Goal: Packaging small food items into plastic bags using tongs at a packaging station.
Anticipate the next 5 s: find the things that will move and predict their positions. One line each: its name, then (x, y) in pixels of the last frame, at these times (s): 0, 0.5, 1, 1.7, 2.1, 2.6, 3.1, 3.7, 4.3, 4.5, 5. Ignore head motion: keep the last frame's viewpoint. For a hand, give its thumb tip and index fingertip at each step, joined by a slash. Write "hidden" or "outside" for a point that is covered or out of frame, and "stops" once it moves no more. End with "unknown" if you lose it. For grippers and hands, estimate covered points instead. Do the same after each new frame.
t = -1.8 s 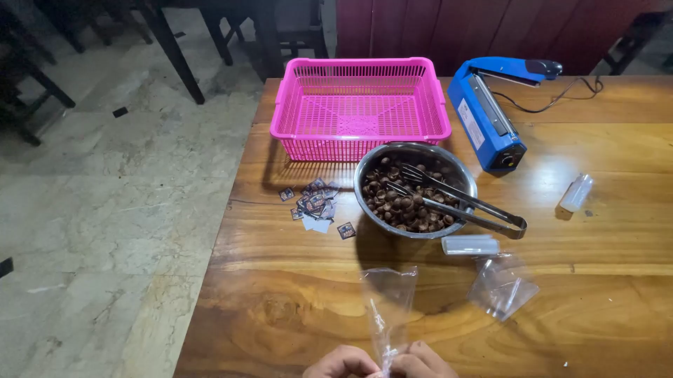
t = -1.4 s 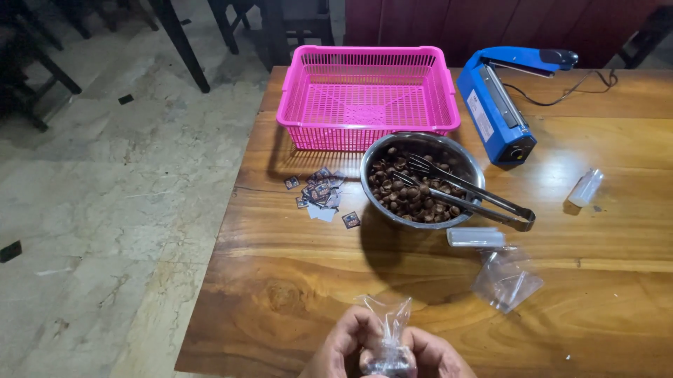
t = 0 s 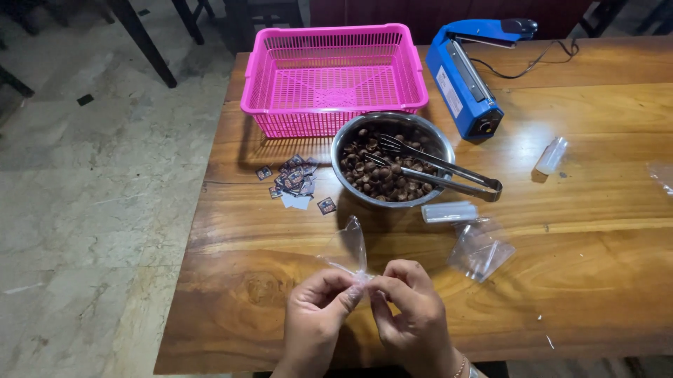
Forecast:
small clear plastic bag: (352, 255) (358, 285) (362, 278) (374, 272) (377, 264) (376, 261) (375, 241) (367, 226) (377, 223) (373, 219) (356, 245)
left hand: (362, 288)/(359, 291) (347, 290)/(347, 300) (364, 298)/(352, 304) (349, 292)/(352, 287) (367, 283)/(367, 274) (360, 262)/(363, 269) (379, 260)/(381, 219) (369, 255)/(362, 218) (353, 235)/(350, 232) (356, 247)/(345, 209) (372, 258)/(361, 220)
right hand: (374, 286)/(370, 287) (370, 306)/(378, 303) (372, 304)/(381, 295) (378, 293)/(396, 306) (398, 275)/(401, 271) (388, 293)/(366, 276) (390, 250)/(373, 224) (390, 229)/(380, 210) (401, 226)/(391, 207) (392, 232)/(389, 203) (362, 266)/(358, 244)

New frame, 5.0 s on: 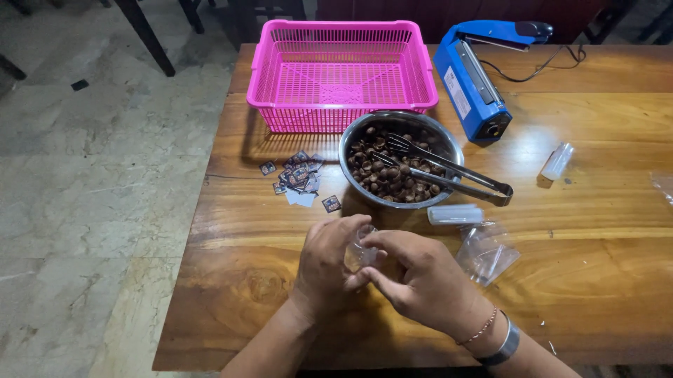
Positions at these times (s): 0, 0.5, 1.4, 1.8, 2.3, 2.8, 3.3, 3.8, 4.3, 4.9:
small clear plastic bag: (363, 248) (365, 249) (362, 235) (361, 234) (359, 222) (354, 220) (354, 216) (353, 212) (378, 157) (372, 156)
black and metal tongs: (444, 169) (444, 169) (452, 145) (436, 177) (439, 170) (419, 207) (440, 169) (436, 171) (453, 128) (462, 128)
left hand: (379, 261)/(369, 222) (378, 263)/(375, 229) (378, 253)/(361, 219) (377, 249)/(352, 213) (375, 239)/(356, 204) (373, 233)/(351, 197) (370, 234)/(349, 196) (367, 228)/(349, 189) (392, 177)/(374, 133) (389, 170)/(369, 130)
right hand: (369, 269)/(365, 246) (382, 267)/(359, 252) (458, 161)/(454, 146) (443, 191)/(442, 166) (454, 187)/(447, 164) (437, 230)/(419, 195) (454, 191)/(450, 159) (445, 188)/(445, 164) (478, 152)/(461, 125) (475, 153)/(466, 128)

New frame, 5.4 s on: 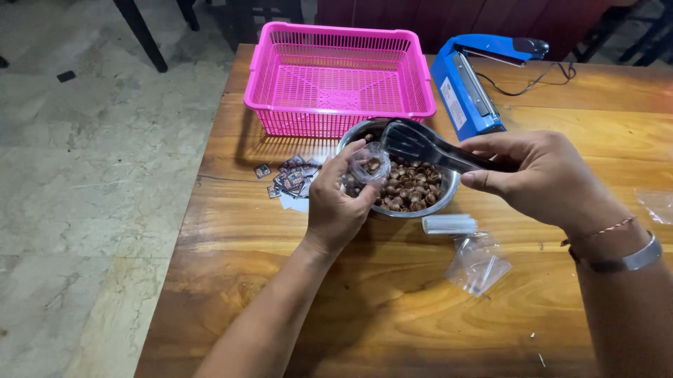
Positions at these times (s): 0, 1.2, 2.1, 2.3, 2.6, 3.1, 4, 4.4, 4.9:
small clear plastic bag: (369, 165) (366, 161) (368, 170) (368, 168) (336, 152) (341, 153) (364, 161) (355, 162) (328, 147)
black and metal tongs: (447, 155) (463, 141) (431, 160) (442, 153) (437, 167) (438, 164) (431, 136) (427, 142) (409, 171)
left hand: (383, 181)/(364, 142) (382, 178)/(357, 152) (384, 177)/(364, 153) (382, 177)/(365, 152) (341, 156)/(327, 137) (342, 174)/(337, 136) (370, 181)/(360, 145) (360, 171)/(350, 139) (337, 157)/(324, 130)
right hand: (465, 180)/(457, 152) (482, 168)/(472, 137) (459, 178)/(429, 161) (456, 177)/(444, 151) (449, 183)/(442, 163) (448, 179)/(443, 165) (447, 158)/(436, 139) (451, 165)/(431, 137) (417, 187)/(412, 167)

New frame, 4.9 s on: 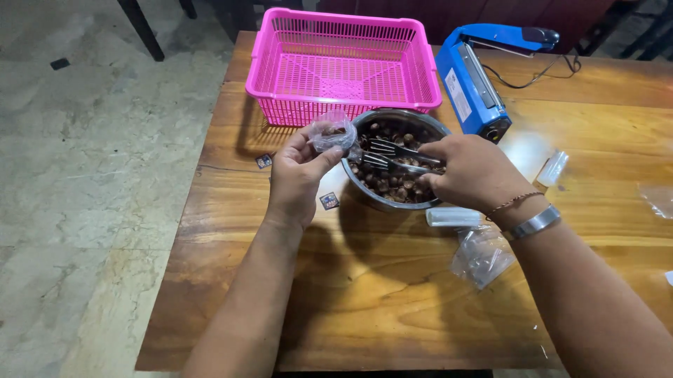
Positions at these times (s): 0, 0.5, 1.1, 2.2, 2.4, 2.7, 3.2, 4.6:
small clear plastic bag: (334, 136) (340, 140) (364, 157) (369, 149) (368, 153) (346, 133) (349, 135) (371, 151)
black and metal tongs: (415, 162) (451, 145) (428, 139) (443, 134) (425, 143) (444, 122) (421, 178) (431, 126)
left hand: (343, 147)/(330, 119) (340, 149)/(345, 130) (368, 163)/(368, 131) (368, 161)/(365, 129) (363, 158)/(356, 132) (333, 139)/(332, 117) (335, 134)/(336, 119) (357, 151)/(361, 131)
right hand: (424, 178)/(419, 158) (461, 163)/(454, 147) (446, 162)/(432, 132) (458, 156)/(450, 134) (441, 164)/(431, 139) (457, 153)/(449, 125) (426, 188)/(417, 166) (452, 147)/(438, 127)

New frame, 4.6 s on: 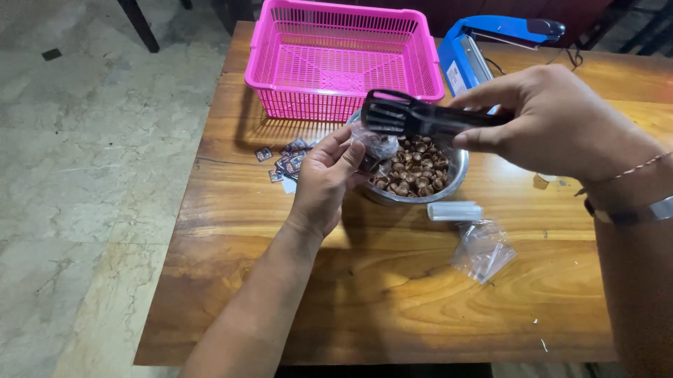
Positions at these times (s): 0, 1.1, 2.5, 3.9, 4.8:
small clear plastic bag: (375, 145) (359, 134) (367, 140) (346, 131) (361, 137)
black and metal tongs: (437, 120) (450, 140) (448, 116) (450, 159) (438, 108)
left hand: (361, 145)/(364, 124) (348, 138)/(345, 118) (356, 149)/(356, 118) (356, 151)/(340, 114) (365, 153)/(354, 114)
right hand: (459, 141)/(445, 120) (465, 157)/(456, 137) (472, 137)/(456, 117) (466, 171)/(460, 159) (455, 132)/(442, 107)

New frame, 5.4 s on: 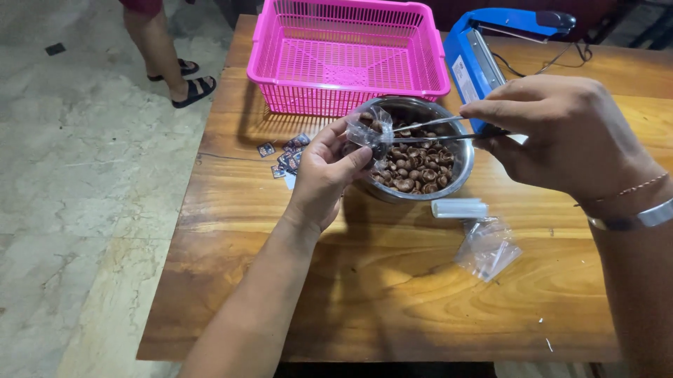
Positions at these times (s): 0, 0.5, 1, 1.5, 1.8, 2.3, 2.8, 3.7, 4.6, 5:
small clear plastic bag: (370, 134) (376, 130) (376, 137) (350, 121) (356, 125) (365, 129) (372, 139) (366, 127) (359, 127) (366, 135)
black and metal tongs: (442, 129) (449, 122) (452, 119) (449, 143) (437, 158) (473, 124) (440, 110) (472, 90) (469, 118) (442, 112)
left hand: (371, 152)/(363, 112) (372, 156)/(361, 120) (371, 155)/(365, 119) (343, 135)/(334, 103) (348, 138)/(345, 104) (357, 144)/(354, 110) (364, 149)/(363, 114) (355, 142)/(353, 111) (350, 138)/(347, 110) (356, 144)/(355, 113)
right hand: (474, 136)/(464, 115) (485, 131)/(482, 109) (473, 136)/(456, 111) (461, 160)/(455, 134) (454, 170)/(446, 168) (487, 143)/(476, 127) (461, 136)/(447, 103) (480, 128)/(472, 91) (488, 140)/(479, 118) (464, 132)/(448, 108)

